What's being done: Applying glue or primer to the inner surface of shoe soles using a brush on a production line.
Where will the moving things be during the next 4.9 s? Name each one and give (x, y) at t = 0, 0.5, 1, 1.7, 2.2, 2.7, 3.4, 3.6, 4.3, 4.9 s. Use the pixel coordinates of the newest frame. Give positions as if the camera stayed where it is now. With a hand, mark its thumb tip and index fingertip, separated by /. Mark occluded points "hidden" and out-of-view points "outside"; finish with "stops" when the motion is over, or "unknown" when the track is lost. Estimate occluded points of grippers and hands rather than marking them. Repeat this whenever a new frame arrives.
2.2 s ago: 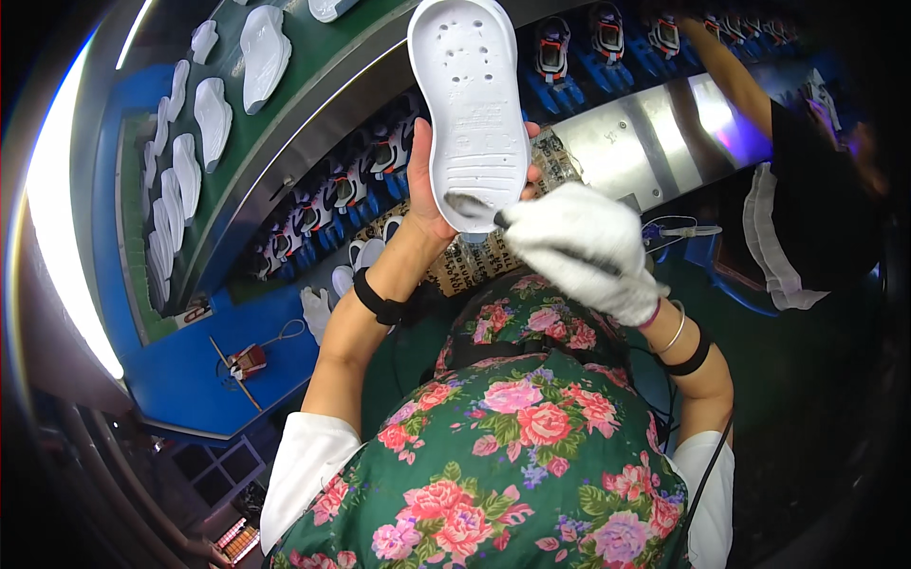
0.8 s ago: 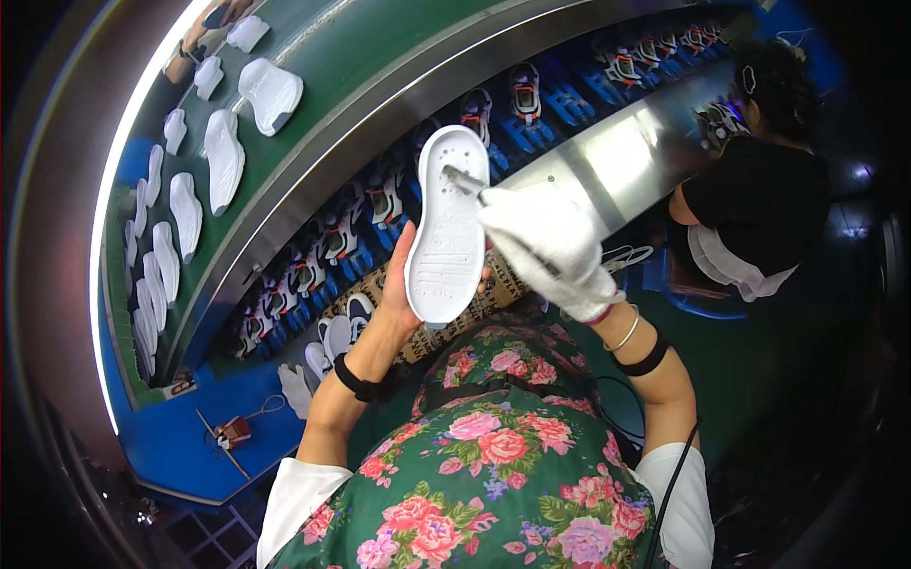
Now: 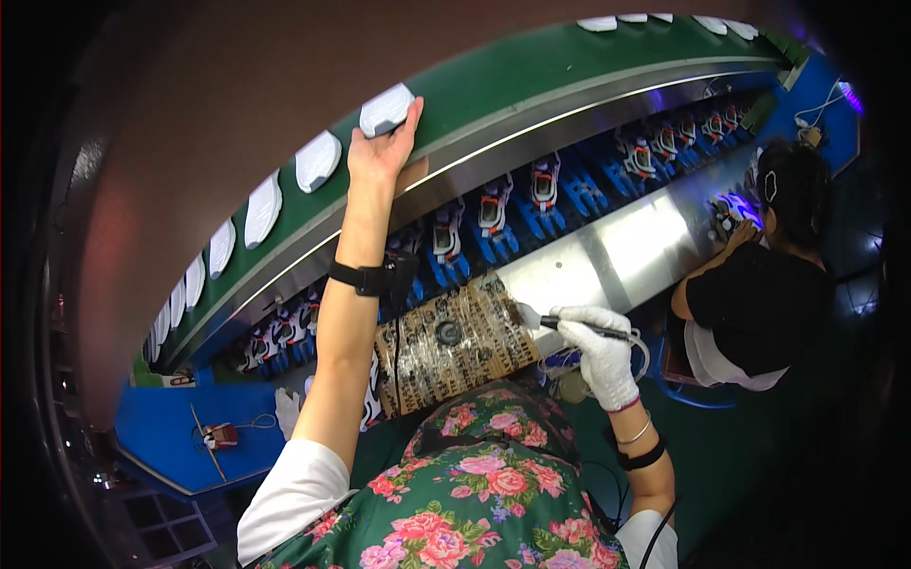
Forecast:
glue brush with black handle: (558, 323) (607, 304) (617, 305) (591, 281) (516, 272) (473, 278) (446, 325) (461, 327) (455, 355) (483, 370)
white shoe sole: hidden hidden (589, 33) (479, 302) (492, 315) (469, 317) (439, 304) (438, 306) (427, 291) (469, 292)
left hand: (356, 128)/(397, 100) (592, 52)/(583, 54) (590, 36)/(574, 33) (466, 316)/(499, 303) (427, 291)/(509, 279) (414, 295)/(498, 280) (382, 286)/(464, 272) (377, 291)/(464, 287) (371, 270)/(452, 271) (422, 240)/(504, 266)
right hand: (565, 328)/(562, 317) (618, 311)/(615, 299) (627, 314)/(626, 301) (605, 295)/(605, 274) (522, 300)/(519, 271) (485, 321)/(474, 300) (468, 358)/(451, 348) (479, 355)/(469, 342) (472, 392)/(458, 383) (494, 378)/(486, 367)

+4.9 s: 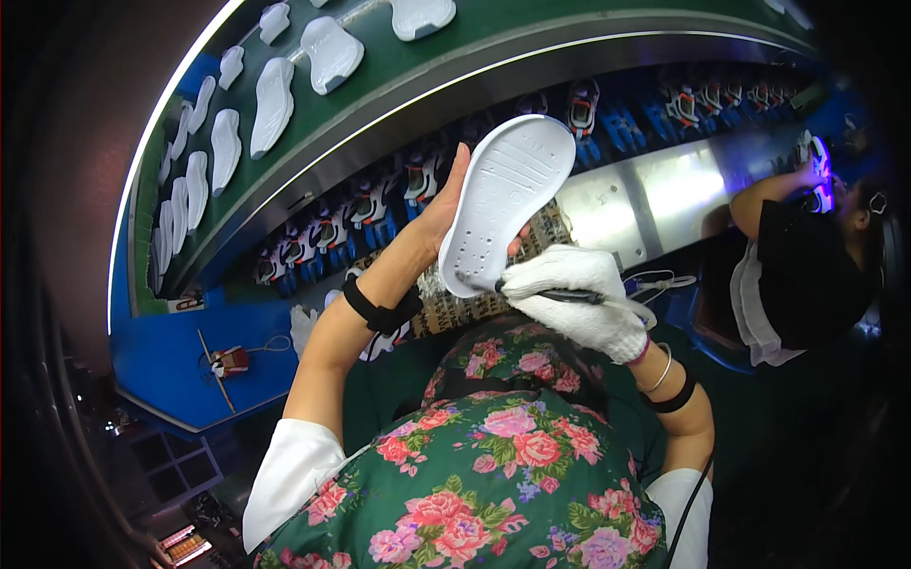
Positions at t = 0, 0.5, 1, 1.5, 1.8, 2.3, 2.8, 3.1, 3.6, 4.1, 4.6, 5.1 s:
glue brush with black handle: (512, 289) (601, 143) (573, 185) (518, 214) (518, 212) (555, 208) (526, 279) (530, 290) (568, 260) (563, 298) (613, 201) (692, 213)
white shoe sole: (498, 203) (484, 73) (531, 212) (522, 213) (520, 208) (506, 176) (505, 171) (513, 172) (541, 172) (565, 163) (564, 192) (551, 33)
left hand: (448, 143)/(538, 178) (418, 69)/(480, 42) (483, 206)/(559, 199) (487, 218)/(546, 211) (486, 209)/(548, 199) (458, 175)/(531, 155) (451, 172)/(525, 148) (456, 162)/(540, 157) (485, 162)/(557, 166) (518, 150)/(584, 162) (519, 171)/(577, 186) (436, 27)/(565, 21)
right hand: (525, 299)/(516, 285) (633, 154)/(628, 129) (586, 209)/(588, 182) (540, 261)/(535, 235) (545, 258)/(539, 236) (562, 249)/(561, 221) (542, 311)/(536, 297) (544, 319)/(538, 305) (581, 286)/(578, 268) (570, 316)/(570, 303) (622, 225)/(621, 205) (698, 229)/(697, 212)

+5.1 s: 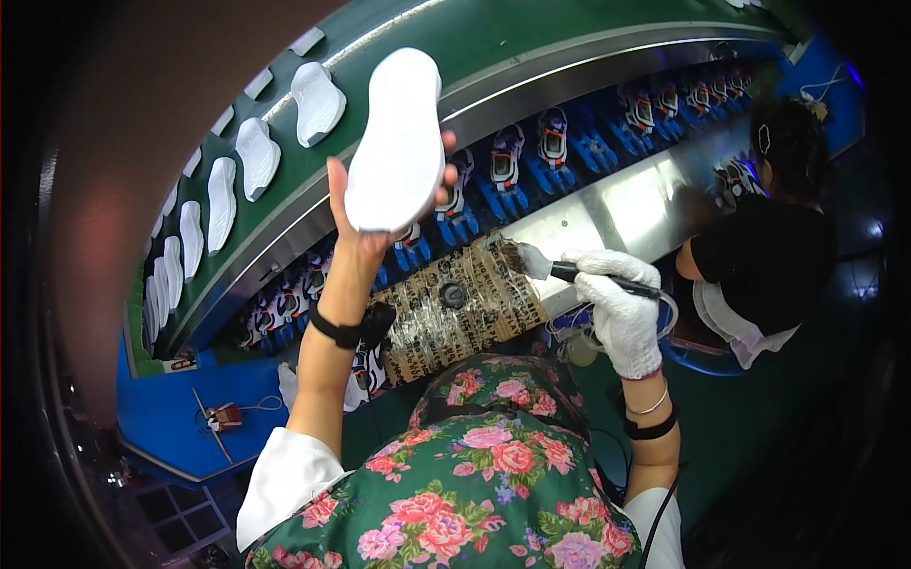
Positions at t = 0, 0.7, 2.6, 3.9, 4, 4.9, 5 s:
glue brush with black handle: (569, 272) (587, 270) (525, 238) (511, 273) (508, 309) (507, 320) (521, 326)
white shoe sole: (397, 142) (413, 60) stops
white shoe sole: hidden hidden (502, 275) (492, 256) (484, 253) (491, 226) (487, 228)
left hand: (310, 159)/(421, 116) (511, 7)/(537, 20) (432, 249)/(514, 236) (438, 237)/(510, 237) (434, 241)/(508, 241) (440, 202)/(522, 222) (438, 196)/(518, 215)
right hand: (578, 286)/(575, 270) (592, 276)/(590, 263) (534, 265)/(535, 235) (515, 310)/(512, 295) (521, 345)/(518, 328) (526, 354)/(518, 343) (534, 347)/(531, 334)

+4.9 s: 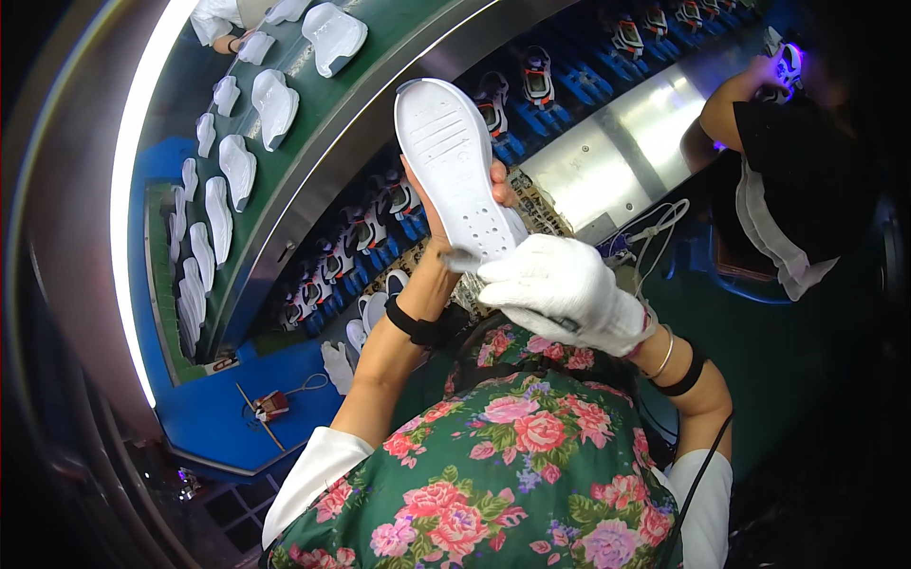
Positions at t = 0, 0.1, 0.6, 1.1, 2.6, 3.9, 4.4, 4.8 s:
glue brush with black handle: (481, 270) (494, 275) (487, 270) (542, 129) (498, 162) (497, 243) (507, 252) (516, 256)
white shoe sole: (455, 174) (456, 176) (493, 172) (388, 38) (506, 181) (473, 130) (484, 109) (508, 111)
left hand: (399, 162)/(488, 162) (398, 156)/(486, 156) (433, 122)/(533, 141) (362, 39)/(388, 13) (479, 188)/(533, 176) (421, 140)/(506, 118) (421, 133)/(524, 119) (452, 120)/(540, 124)
right hand: (511, 304)/(494, 295) (516, 297)/(504, 282) (515, 299)/(498, 294) (566, 138)/(557, 115) (517, 214)/(501, 191) (525, 274)/(512, 262) (531, 274)/(526, 259) (547, 288)/(536, 270)

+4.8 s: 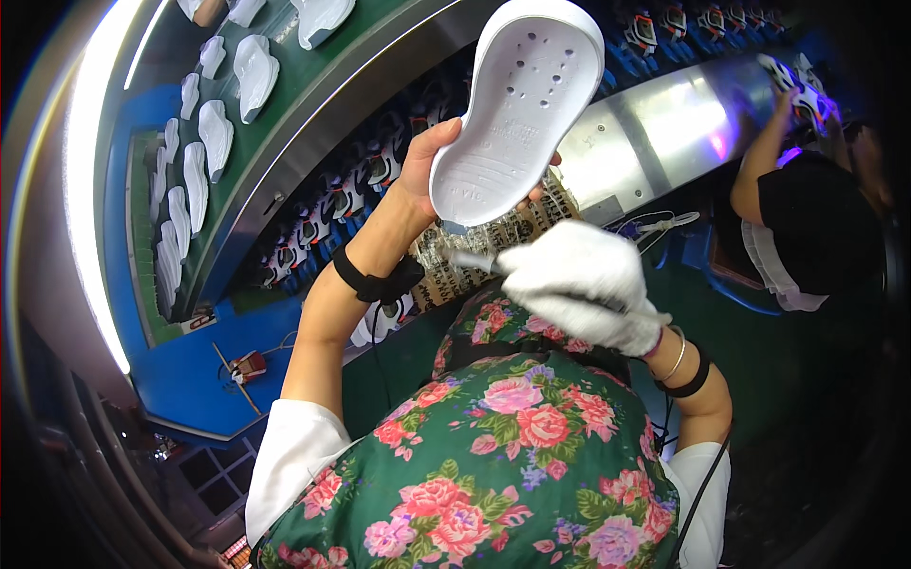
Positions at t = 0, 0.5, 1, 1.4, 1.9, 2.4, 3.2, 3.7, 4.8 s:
glue brush with black handle: (501, 266) (537, 216) (608, 189) (621, 174) (660, 171) (665, 185) (647, 156) (587, 116) (513, 179)
white shoe sole: (512, 114) (513, 128) (470, 89) outside stops
white shoe sole: hidden hidden hidden hidden hidden outside (484, 143) (540, 172) (498, 167)
left hand: (448, 110)/(543, 120) (463, 118)/(533, 124) (370, 116)/(493, 86) outside outside outside (473, 179)/(512, 143) (454, 151)/(568, 141) (424, 155)/(514, 128)
right hand: (529, 302)/(520, 285) (551, 235)/(547, 211) (626, 201)/(621, 178) (631, 182)/(624, 165) (672, 180)/(670, 164) (672, 196)/(667, 181) (662, 169)/(662, 146) (605, 149)/(605, 109) (544, 210)/(533, 191)

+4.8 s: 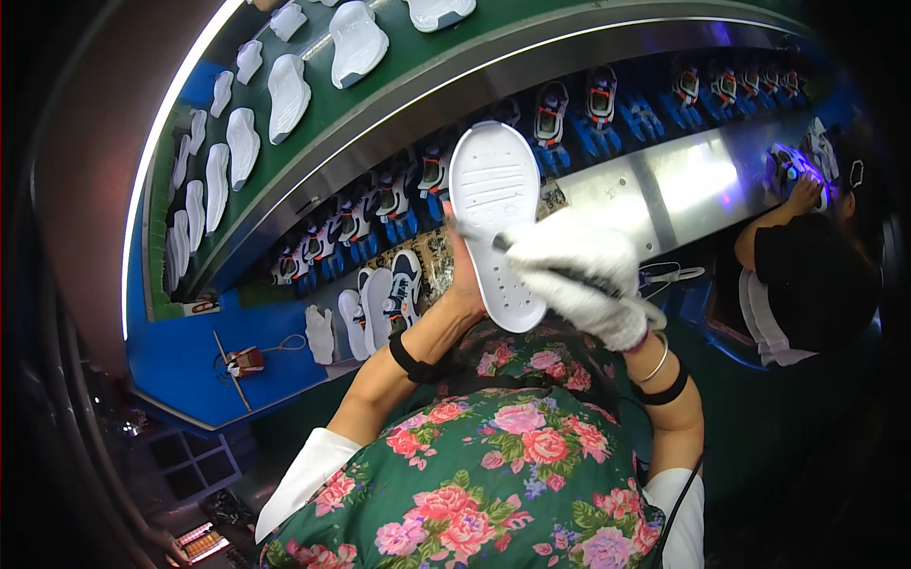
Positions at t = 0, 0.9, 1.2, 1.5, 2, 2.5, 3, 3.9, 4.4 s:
glue brush with black handle: (505, 245) (497, 293) (494, 307) (490, 300) (568, 257) (595, 153) (545, 170) (522, 235) (549, 231)
white shoe sole: (497, 225) (473, 196) (481, 200) (508, 209) (491, 110) (526, 168) (530, 223) (508, 180) (509, 162)
left hand: (434, 208)/(516, 189) (408, 191)/(507, 208) (416, 173)/(514, 179) (443, 166)/(539, 191) (438, 86)/(529, 84) (466, 162)/(534, 141) (485, 227)/(550, 217) (460, 190)/(541, 163) (461, 167)/(546, 146)
right hand: (528, 273)/(519, 258) (524, 328)/(510, 318) (522, 343)/(504, 333) (526, 348)/(502, 331) (592, 259)/(584, 245) (628, 162)/(618, 133) (561, 207)/(552, 174) (544, 270)/(536, 247) (563, 271)/(557, 248)

